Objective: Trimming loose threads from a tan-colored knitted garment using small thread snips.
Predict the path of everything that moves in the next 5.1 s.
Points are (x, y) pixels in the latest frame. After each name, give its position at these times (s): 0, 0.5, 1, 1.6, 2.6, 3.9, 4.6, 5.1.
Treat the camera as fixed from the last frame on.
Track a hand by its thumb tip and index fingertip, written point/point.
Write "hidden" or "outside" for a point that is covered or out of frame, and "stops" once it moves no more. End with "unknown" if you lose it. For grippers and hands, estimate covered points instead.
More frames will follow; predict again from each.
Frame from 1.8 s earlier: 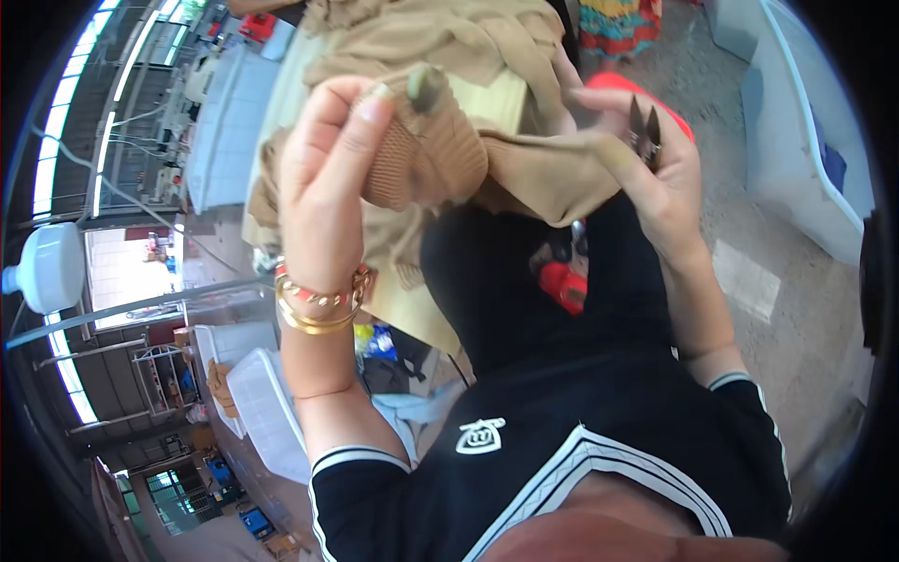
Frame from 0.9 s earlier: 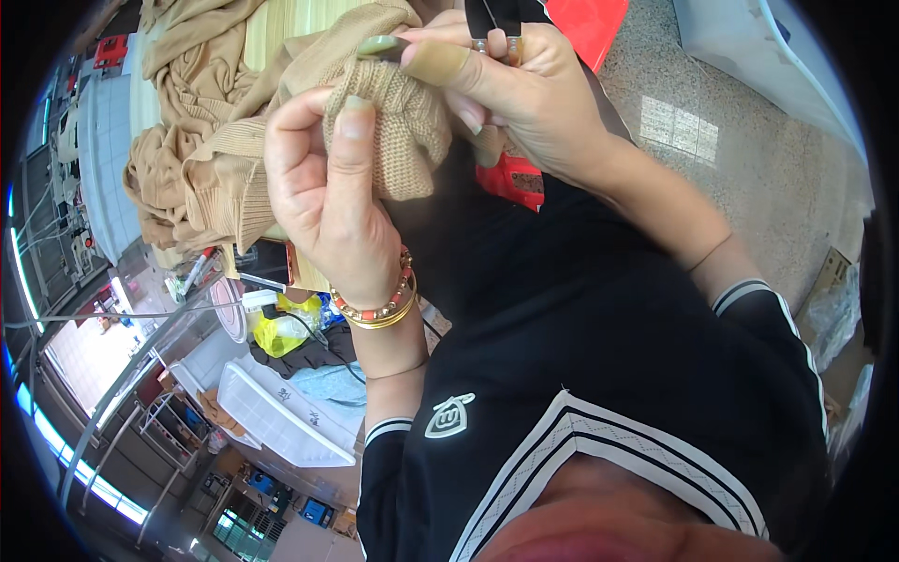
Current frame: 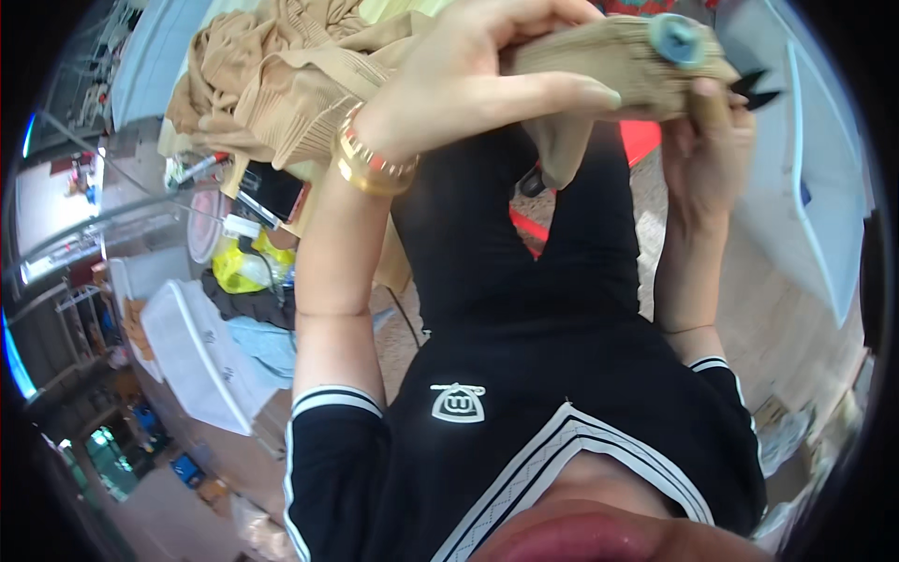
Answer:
tan knitted cardigan with buttons: (590, 67) (633, 113) outside (419, 190) (456, 189) (441, 179) (439, 182) (441, 175)
small black thread snips: (747, 93) hidden hidden (500, 103) (500, 112) (490, 99) (494, 106) (507, 100)
left hand: (603, 84)/(623, 35) (676, 72)/(690, 71) unknown

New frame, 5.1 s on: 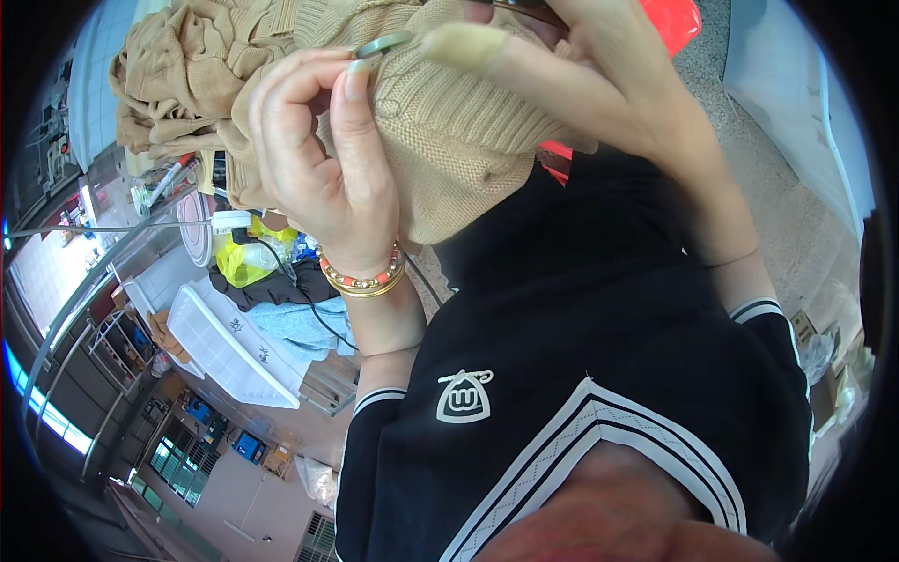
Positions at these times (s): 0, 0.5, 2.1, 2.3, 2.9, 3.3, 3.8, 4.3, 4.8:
tan knitted cardigan with buttons: (435, 133) (436, 138) (437, 143) (414, 134) (439, 146) (464, 103) (481, 123) (470, 110) (475, 109)
small black thread snips: (523, 8) (449, 53) (427, 55) (451, 46) outside (566, 22) (542, 46) (519, 24) (547, 58)
left hand: (362, 64)/(348, 63) (359, 64)/(349, 61) (388, 88)/(351, 88) (294, 137)/(283, 131) (336, 157)/(344, 134) (356, 100)/(334, 81) (424, 73)/(413, 54) (402, 37)/(393, 29) (394, 25)/(387, 20)
right hand: (444, 37)/outside (507, 64)/(476, 23) (455, 40)/(440, 19) (502, 67)/(482, 27) (529, 43)/(548, 29) outside (506, 65)/(478, 17) (497, 48)/(466, 26) (543, 88)/(525, 15)

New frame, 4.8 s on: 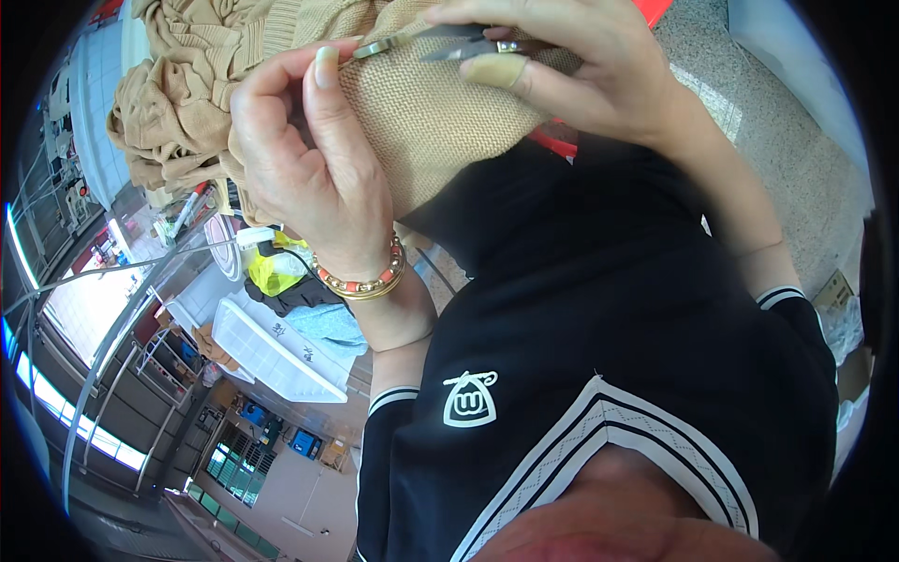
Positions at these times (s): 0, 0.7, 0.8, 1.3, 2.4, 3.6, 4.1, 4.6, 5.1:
tan knitted cardigan with buttons: (419, 115) (418, 116) (417, 117) (421, 113) (379, 135) (426, 109) (398, 119) (399, 116) (391, 116)
small black thread snips: (478, 44) (441, 42) (439, 42) (444, 38) (422, 41) (523, 21) (437, 52) (432, 39) (418, 33)
left hand: (323, 55)/(318, 50) (314, 53)/(315, 55) (314, 54)/(315, 55) (321, 49)/(320, 48) (226, 148)/(216, 136) (396, 100)/(343, 67) (336, 120)/(318, 85) (359, 81)/(335, 68) (331, 75)/(325, 71)
right hand: (485, 75)/(439, 7) (450, 58)/(422, 16) (450, 63)/(419, 16) (437, 45)/(412, 12) (441, 52)/(407, 8) (489, 56)/(469, 12) (424, 68)/(364, 49) (411, 64)/(365, 40) (402, 64)/(356, 40)

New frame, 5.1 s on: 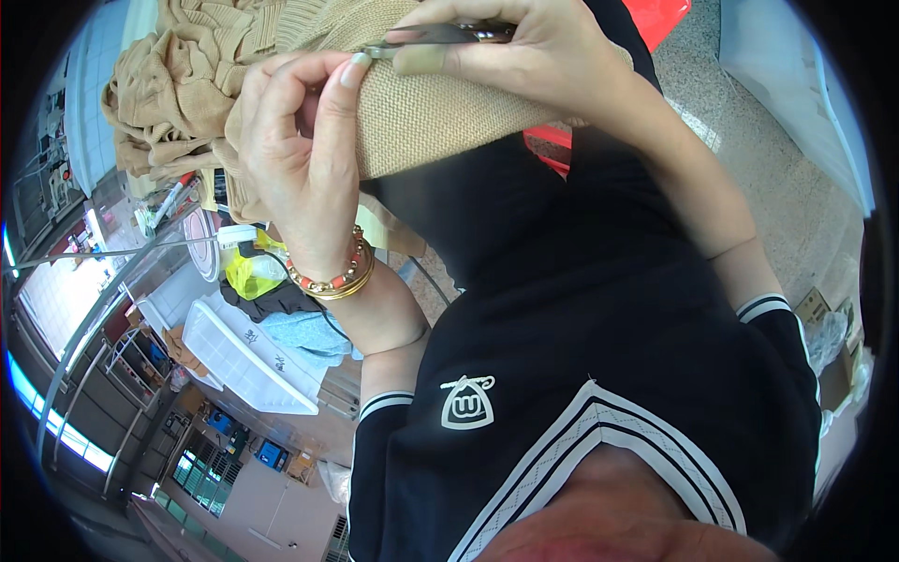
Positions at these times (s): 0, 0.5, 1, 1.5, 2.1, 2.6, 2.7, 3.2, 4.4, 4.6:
tan knitted cardigan with buttons: (414, 112) (412, 107) (417, 105) (415, 96) (417, 96) (422, 97) (422, 97) (405, 98) (407, 90) (407, 88)
small black thread snips: (457, 32) (448, 30) (450, 25) (445, 14) (449, 18) (446, 15) (449, 15) (423, 39) (368, 33) (367, 32)
left hand: (358, 62)/(351, 58) (337, 53)/(339, 51) (362, 52)/(350, 48) (345, 47)/(341, 43) (356, 51)/(344, 44) (358, 42)/(347, 35) (357, 42)/(344, 35) (344, 47)/(332, 42) (350, 39)/(339, 39) (349, 38)/(338, 39)
right hand: (434, 61)/(393, 29) (433, 45)/(400, 17) (433, 43)/(398, 17) (404, 33)/(383, 14) (421, 34)/(391, 12) (419, 30)/(385, 10) (414, 32)/(385, 12) (436, 63)/(406, 12) (416, 34)/(414, 4) (421, 28)/(422, 2)

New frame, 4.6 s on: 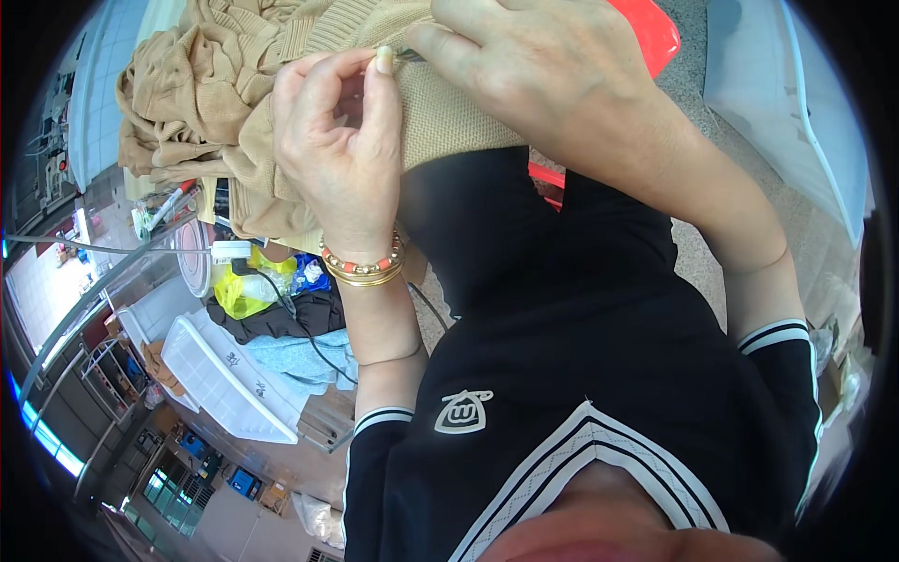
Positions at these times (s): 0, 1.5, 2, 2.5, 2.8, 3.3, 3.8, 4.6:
tan knitted cardigan with buttons: (438, 112) (410, 117) (457, 173) (444, 194) (450, 177) (447, 166) (448, 162) (464, 155)
small black thread snips: (413, 55) (533, 41) (659, 13) (498, 143) (473, 101) (471, 100) (485, 78) (501, 52)
left hand: (387, 59)/(376, 58) (332, 173)/(328, 163) (323, 187)/(314, 151) (408, 182)/(375, 162) (421, 186)/(387, 153) (420, 160)/(380, 124) (398, 126)/(382, 112) (408, 103)/(405, 100)
right hand: (462, 59)/(465, 35) (480, 87)/(493, 52) (589, 48)/(603, 25) (491, 162)/(433, 119) (453, 127)/(409, 117) (440, 118)/(393, 104) (429, 117)/(396, 93) (446, 77)/(427, 80)

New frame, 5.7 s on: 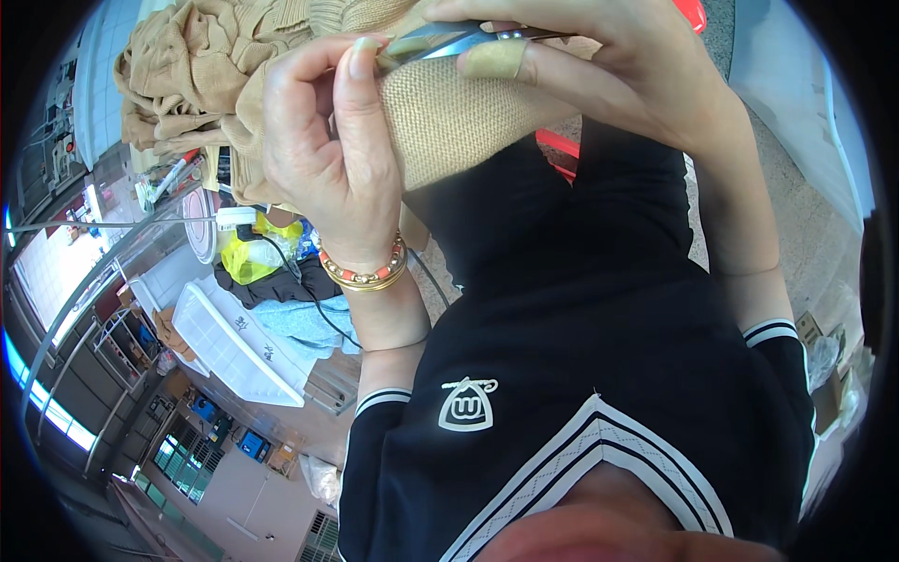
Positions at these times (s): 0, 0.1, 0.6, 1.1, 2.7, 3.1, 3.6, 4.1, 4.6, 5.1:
tan knitted cardigan with buttons: (442, 119) (442, 117) (442, 115) (442, 110) (439, 110) (434, 104) (421, 125) (425, 115) (442, 121) (424, 104)
small black thread snips: (461, 41) (460, 41) (446, 35) (431, 30) (421, 33) (453, 3) (594, 35) (622, 16) (510, 49) (500, 18)
left hand: (358, 49)/(353, 38) (355, 45)/(350, 35) (364, 38)/(366, 27) (357, 41)/(358, 28) (364, 37)/(362, 27) (321, 62)/(302, 37) (317, 164)/(335, 158) (426, 163)/(381, 129) (417, 111)/(389, 90) (382, 88)/(363, 82)
right hand: (486, 68)/(429, 19) (486, 69)/(427, 19) (503, 39)/(433, 9) (466, 43)/(429, 24) (459, 47)/(421, 26) (493, 14)/outside (537, 83)/(537, 41) (541, 25)/outside (475, 95)/(412, 49) (434, 43)/(408, 38)

